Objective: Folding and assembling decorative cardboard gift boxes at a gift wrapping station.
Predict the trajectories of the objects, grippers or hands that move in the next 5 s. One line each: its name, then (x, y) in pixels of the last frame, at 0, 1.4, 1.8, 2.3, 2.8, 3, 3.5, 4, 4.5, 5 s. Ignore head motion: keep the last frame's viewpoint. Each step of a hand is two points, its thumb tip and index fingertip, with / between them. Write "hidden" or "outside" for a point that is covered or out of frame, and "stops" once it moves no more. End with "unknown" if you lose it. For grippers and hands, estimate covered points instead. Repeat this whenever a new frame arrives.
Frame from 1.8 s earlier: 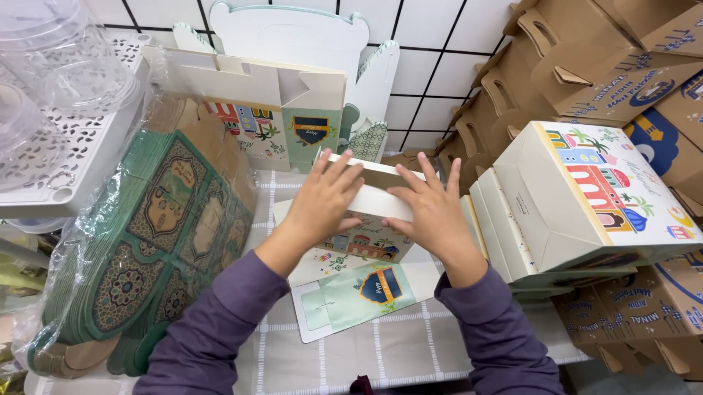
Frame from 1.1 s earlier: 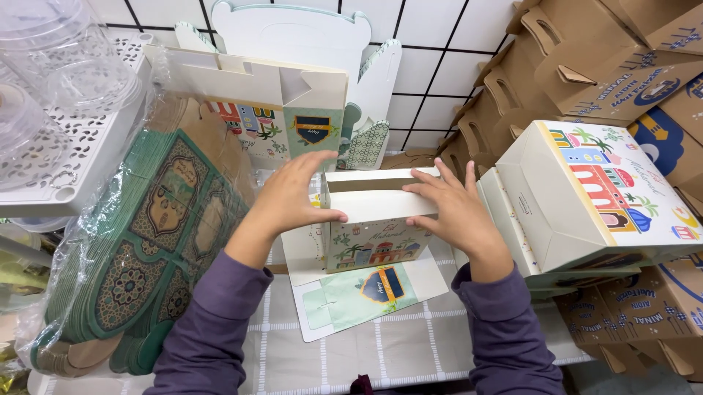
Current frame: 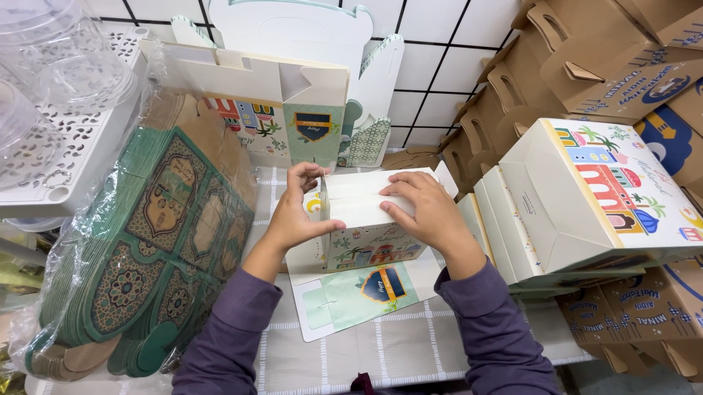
cream and mint Eid gift box: (376, 217) (381, 224) (380, 224) (380, 226) (378, 227) (382, 226) (384, 223) (381, 229) (378, 233) (372, 235)
left hand: (347, 227)/(315, 169) (331, 212)/(331, 181) (335, 222)/(326, 199) (339, 215)/(347, 208) (330, 246)/(334, 217) (329, 246)/(332, 218) (333, 244)/(334, 221) (318, 251)/(322, 223) (312, 249)/(322, 224) (335, 251)/(343, 244)
right hand: (384, 204)/(384, 196) (368, 229)/(385, 211) (369, 238)/(387, 220) (370, 233)/(386, 217) (369, 234)/(379, 211) (436, 206)/(435, 195) (450, 185)/(440, 182) (449, 187)/(437, 187) (449, 190)/(443, 193) (434, 196)/(435, 198)

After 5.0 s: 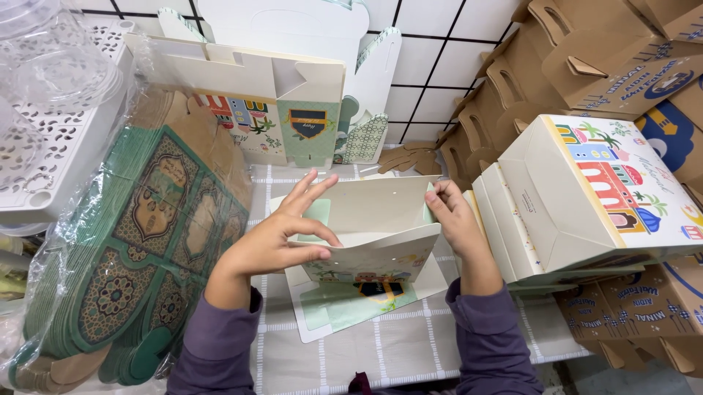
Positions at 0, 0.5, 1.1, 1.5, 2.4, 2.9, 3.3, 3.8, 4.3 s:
cream and mint Eid gift box: (370, 236) (372, 235) (373, 234) (370, 229) (358, 208) (354, 213) stops
left hand: (333, 254)/(341, 247) (322, 224)/(290, 176) (316, 224)/(305, 174) (318, 214)/(307, 174) (352, 236)/(338, 222) (363, 242)/(345, 236) (363, 250)/(346, 244) (366, 254)/(357, 241) (362, 251)/(362, 242)
right hand: (433, 194)/(434, 196) (414, 219)/(429, 194) (419, 217)/(430, 195) (442, 201)/(432, 190) (385, 223)/(397, 197) (384, 232)/(397, 208) (384, 239)/(395, 215) stops

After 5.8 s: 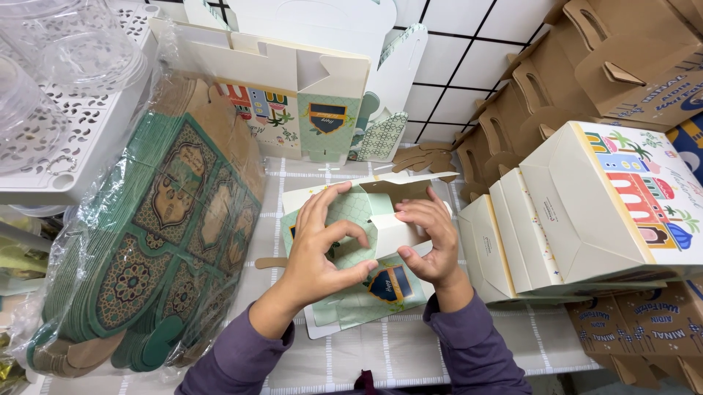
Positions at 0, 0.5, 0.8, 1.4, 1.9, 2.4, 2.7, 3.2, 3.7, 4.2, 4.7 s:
left hand: (376, 265)/(364, 246) (376, 269)/(356, 205) (378, 273)/(368, 216) (377, 275)/(371, 227) (375, 272)/(364, 222) (373, 277)/(366, 231) (371, 269)/(362, 224) (373, 265)/(357, 222) (373, 261)/(360, 221) (369, 259)/(354, 216) (364, 257)/(350, 217)
right hand: (398, 250)/(397, 218) (397, 242)/(392, 220) (393, 237)/(386, 225) (382, 251)/(388, 223) (378, 250)/(383, 227) (435, 192)/(427, 172) (387, 214)/(384, 198) (378, 211)/(382, 198) (375, 211)/(377, 195) (375, 226)/(378, 204) (369, 224)/(378, 202)

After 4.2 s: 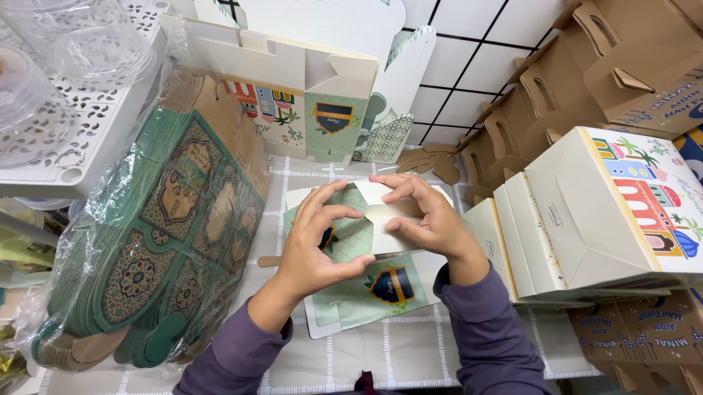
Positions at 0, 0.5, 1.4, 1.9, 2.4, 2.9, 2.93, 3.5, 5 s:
cream and mint Eid gift box: (368, 221) (364, 219) (361, 219) (360, 219) (357, 216) (341, 211) (342, 211) (324, 219) (320, 214)
left hand: (374, 259)/(360, 215) (368, 257)/(356, 216) (366, 247)/(348, 211) (361, 244)/(349, 214) (342, 228)/(332, 174) (306, 189)/(307, 170) (305, 188)/(307, 170) (276, 161)/(295, 154) (359, 234)/(351, 225)
right hand: (381, 226)/(383, 204) (374, 224)/(383, 202) (371, 210)/(376, 205) (369, 206)/(377, 205) (337, 194)/(345, 188) (361, 182)/(351, 165) (374, 177)/(364, 161) (378, 230)/(374, 208) (339, 265)/(371, 213)

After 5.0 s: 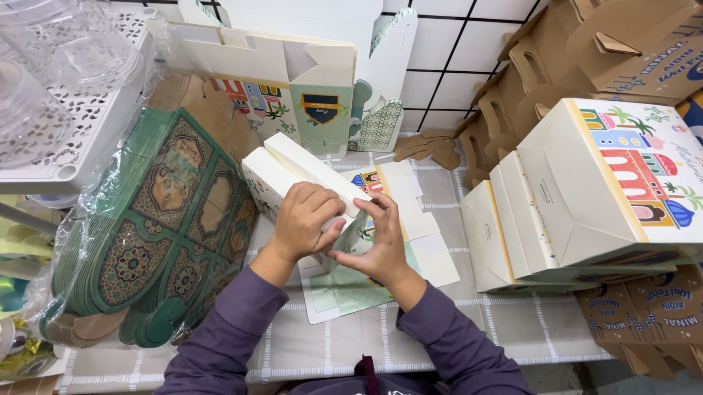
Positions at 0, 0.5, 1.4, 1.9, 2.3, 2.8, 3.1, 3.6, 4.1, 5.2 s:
cream and mint Eid gift box: (308, 203) (307, 204) (305, 204) (306, 204) (306, 205) (305, 205) (306, 204) (347, 207) (354, 207) (355, 205)
left hand: (345, 221)/(340, 212) (349, 219)/(343, 210) (344, 213)/(338, 210) (344, 208)/(341, 205) (342, 205)/(339, 207) (342, 205)/(337, 206) (347, 218)/(341, 197) (314, 208)/(296, 158) (318, 206)/(303, 178) (319, 196)/(315, 178)
right hand: (330, 252)/(357, 200) (360, 227)/(358, 200) (359, 214)/(352, 205) (368, 215)/(367, 192) (332, 250)/(356, 200) (315, 261)/(373, 193) (331, 243)/(367, 190) (390, 225)/(396, 181) (402, 213)/(404, 180) (404, 202)/(405, 178)

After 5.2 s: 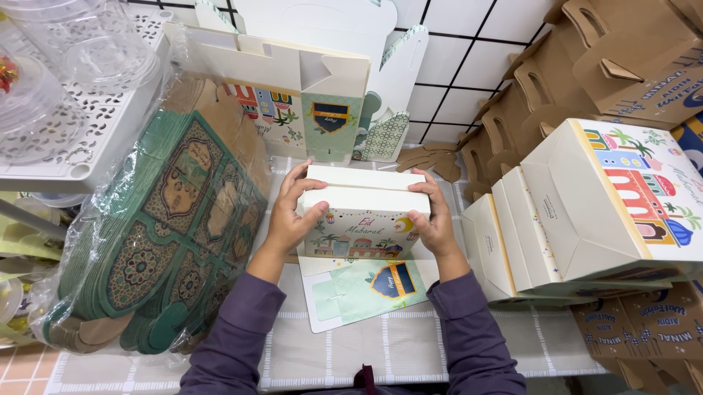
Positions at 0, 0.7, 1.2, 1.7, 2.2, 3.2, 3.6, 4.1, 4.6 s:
cream and mint Eid gift box: (361, 214) (360, 214) (359, 214) (360, 214) (355, 213) (354, 209) (351, 203) (350, 207) (345, 220)
left hand: (327, 203)/(323, 186) (325, 207)/(317, 193) (325, 205)/(326, 190) (331, 199)/(337, 187) (333, 202)/(333, 183) (385, 244)/(358, 190) (377, 225)/(369, 222) (385, 232)/(368, 193) (379, 248)/(379, 201)
right hand: (410, 213)/(411, 188) (410, 216)/(410, 190) (393, 216)/(396, 196) (392, 215)/(393, 191) (352, 217)/(360, 171) (384, 240)/(382, 167) (385, 233)/(390, 163) (391, 237)/(392, 166) (414, 227)/(384, 164)

